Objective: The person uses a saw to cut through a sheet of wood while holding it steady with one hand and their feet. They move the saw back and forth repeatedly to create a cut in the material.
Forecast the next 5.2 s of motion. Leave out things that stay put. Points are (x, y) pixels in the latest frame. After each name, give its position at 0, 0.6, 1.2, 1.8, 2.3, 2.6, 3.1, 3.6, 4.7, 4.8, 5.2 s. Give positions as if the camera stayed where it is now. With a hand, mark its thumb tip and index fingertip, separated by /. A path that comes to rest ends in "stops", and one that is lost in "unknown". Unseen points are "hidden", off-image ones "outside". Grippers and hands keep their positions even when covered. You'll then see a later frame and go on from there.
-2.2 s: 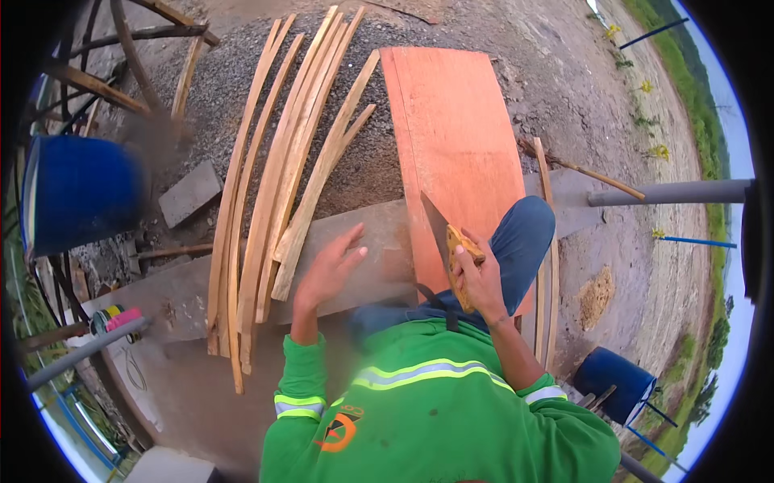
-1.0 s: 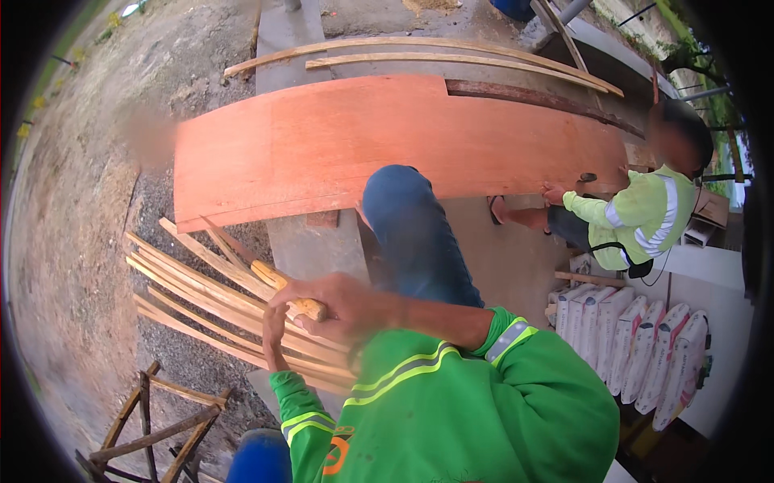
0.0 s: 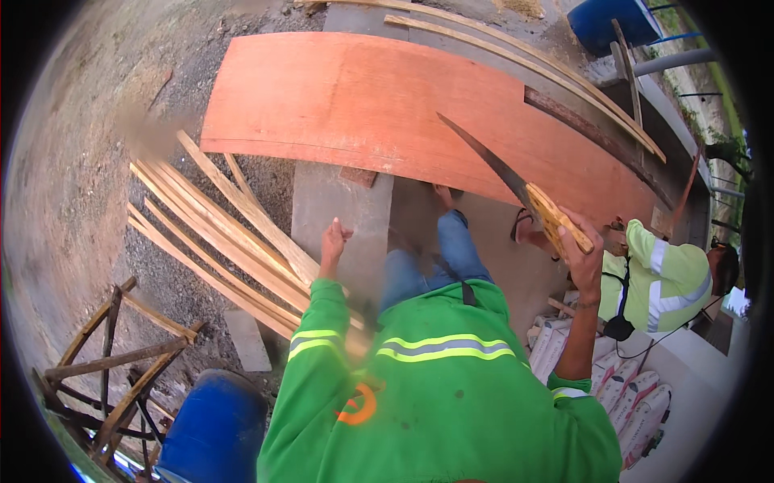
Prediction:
hand saw with yellow wooden handle: (526, 193) (488, 186) (517, 134) (541, 148) (562, 160) (564, 168) (562, 172) (557, 177) (573, 193) (556, 192) (527, 202)
reddish plywood sheet: (423, 115) (423, 115) (423, 115) (423, 115) (423, 115) (487, 154) (488, 157) (494, 155) (486, 144) (459, 138) (460, 140)
left hand: (336, 219)/(347, 228) (356, 243)/(366, 251) (345, 209)/(350, 211) (374, 194)/(368, 202) (374, 187)/(374, 200) (375, 183)/(385, 189) (377, 184)/(385, 189) (376, 181)/(388, 182) (436, 201)/(430, 204) (420, 197)/(416, 200) (434, 200)/(429, 201)
right hand: (565, 228)/(564, 210) (524, 215)/(522, 196) (543, 177)/(545, 156) (558, 195)/(565, 178) (581, 209)/(582, 189) (586, 218)/(588, 200) (584, 222)/(586, 204) (580, 223)/(583, 203) (605, 232)/(602, 212) (594, 226)/(589, 205) (568, 220)/(560, 202)

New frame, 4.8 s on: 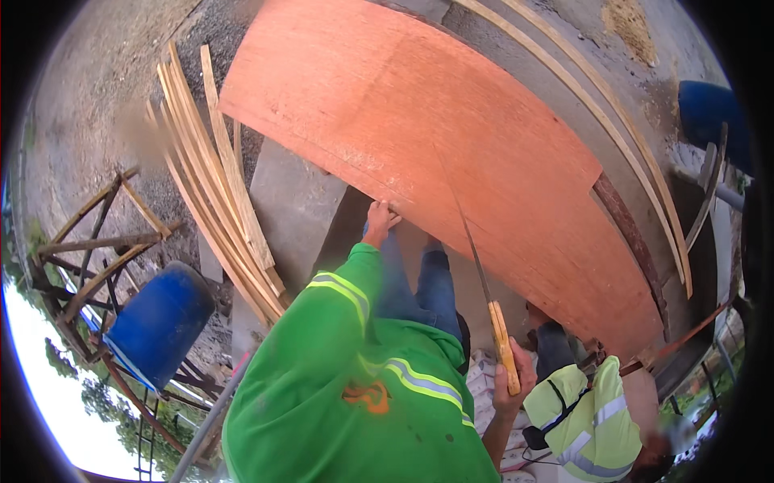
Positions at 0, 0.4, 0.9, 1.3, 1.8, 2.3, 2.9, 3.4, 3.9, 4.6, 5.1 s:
hand saw with yellow wooden handle: (489, 299) (451, 287) (472, 281) (437, 261) (419, 245) (436, 252) (407, 200) (446, 266) (426, 245) (409, 204) (421, 210)
reddish plywood sheet: (460, 151) (448, 155) (451, 148) (460, 154) (464, 141) (469, 148) (480, 149) (471, 169) (468, 162) (486, 154) (480, 156)
left hand: (385, 199)/(385, 198) (395, 210)/(395, 207) (394, 200)/(392, 198) (388, 186)/(392, 194) (389, 185)/(395, 196) (388, 180)/(393, 188) (394, 177)/(396, 183) (383, 175)/(392, 187) (385, 182)/(388, 192) (394, 174)/(396, 187) (391, 177)/(399, 187)
right hand: (499, 366)/(515, 340) (479, 337)/(483, 314) (502, 331)/(504, 307) (456, 308)/(465, 277) (440, 280)/(442, 257) (455, 294)/(457, 269) (417, 219)/(421, 204) (474, 313)/(471, 281) (447, 281)/(451, 265) (424, 226)/(425, 209) (443, 242)/(448, 229)

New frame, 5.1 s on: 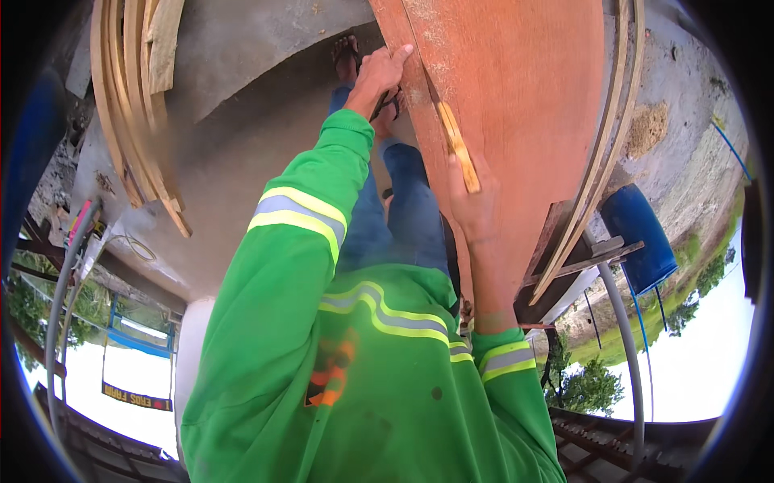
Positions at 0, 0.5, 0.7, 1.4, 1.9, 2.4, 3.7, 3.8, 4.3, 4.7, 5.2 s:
hand saw with yellow wooden handle: (447, 123) (462, 186) (454, 139) (473, 222) (468, 226) (464, 171) (467, 202) (450, 105) (446, 117) (453, 109) (442, 108)
left hand: (415, 49)/(399, 60) (403, 42)/(385, 53) (414, 46)/(394, 58) (407, 44)/(389, 54) (409, 48)/(390, 56) (412, 44)/(395, 53) (411, 42)/(393, 53) (419, 46)/(399, 56) (412, 42)/(392, 53) (421, 44)/(401, 55) (407, 37)/(389, 46)
right hand: (452, 179)/(462, 167) (472, 249)/(481, 225) (459, 188)/(464, 176) (476, 280)/(487, 252) (472, 269)/(481, 246) (473, 224)/(483, 202) (472, 261)/(484, 237) (454, 149)/(462, 136) (456, 166)/(462, 155) (463, 151)/(466, 145) (453, 161)/(458, 155)

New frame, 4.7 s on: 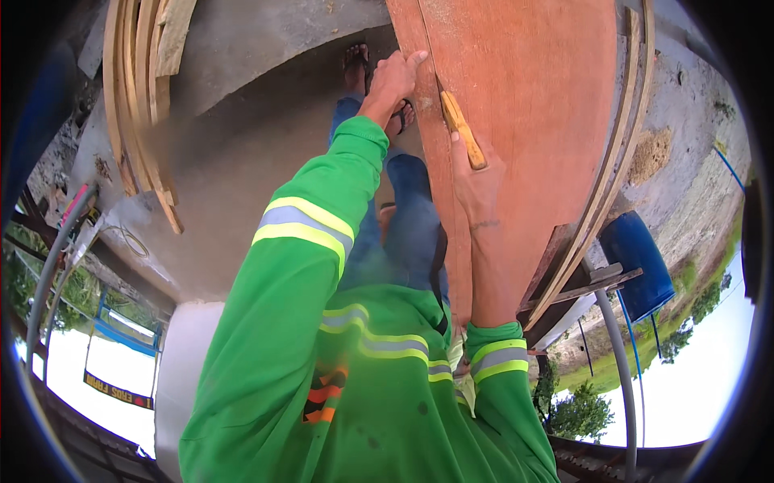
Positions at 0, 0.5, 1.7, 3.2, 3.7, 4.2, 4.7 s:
hand saw with yellow wooden handle: (453, 116) (442, 114) (463, 202) (449, 123) (445, 125) (446, 151) (452, 170)
reddish plywood sheet: (522, 123) (512, 120) (513, 122) (518, 124) (514, 128) (504, 132) (505, 125)
left hand: (422, 53)/(402, 65) (408, 46)/(390, 56) (412, 52)/(391, 61) (414, 50)/(392, 62) (407, 47)/(386, 56) (412, 51)/(391, 61) (408, 50)/(390, 62)
right hand: (463, 160)/(466, 154) (453, 170)/(458, 164) (471, 255)/(482, 232) (453, 163)/(460, 152) (448, 171)/(457, 157) (458, 190)/(464, 176) (460, 217)/(470, 198)

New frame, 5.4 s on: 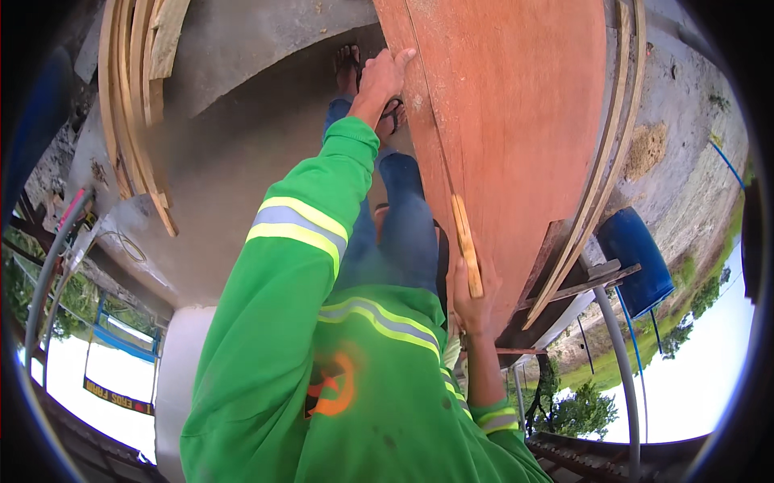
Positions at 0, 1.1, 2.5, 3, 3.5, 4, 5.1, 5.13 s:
hand saw with yellow wooden handle: (457, 203) (444, 140) (447, 133) (448, 166) (453, 184) (460, 206) (474, 250) (467, 224)
right hand: (464, 257)/(477, 234) (446, 186)/(458, 169) (455, 181)/(461, 169) (455, 204)/(464, 187) (461, 224)/(468, 204) (466, 260)/(474, 240) (474, 291)/(485, 267) (468, 264)/(478, 242)

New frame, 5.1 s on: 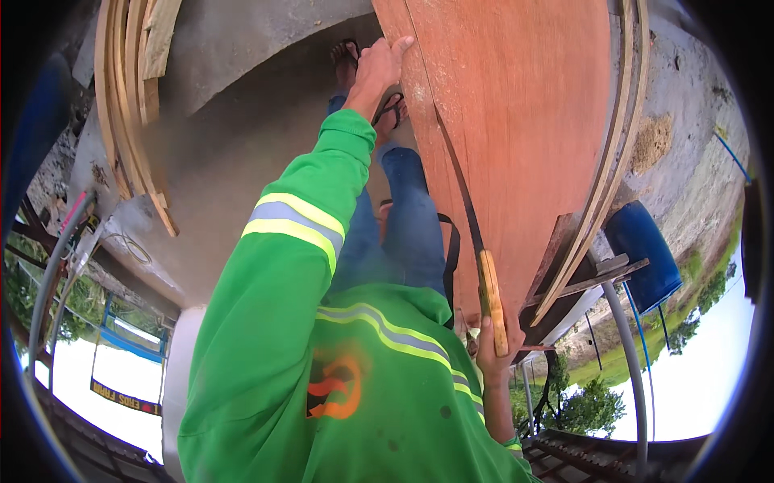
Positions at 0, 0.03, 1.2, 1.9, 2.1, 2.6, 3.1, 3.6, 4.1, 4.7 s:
hand saw with yellow wooden handle: (481, 248) (474, 220) (455, 136) (477, 263) (449, 116) (449, 187) (444, 164) (455, 154) stops
reddish plywood sheet: (510, 116) (514, 118) (521, 129) (511, 114) (517, 120) (489, 112) (520, 113) stops
left hand: (413, 39)/(390, 50) (413, 38)/(390, 50) (414, 41)/(392, 53) (411, 45)/(391, 55) (421, 36)/(398, 48) (401, 62)/(381, 70) (455, 173)/(447, 176) (459, 174)/(454, 173) (448, 171)/(446, 176) (484, 233)/(440, 166)
right hand: (482, 291)/(493, 266) (476, 262)/(486, 239) (456, 186)/(465, 170) (476, 309)/(490, 284) (451, 150)/(461, 135) (443, 242)/(464, 219) (440, 212)/(459, 191) (444, 198)/(452, 190) (428, 208)/(447, 183) (429, 210)/(453, 186)

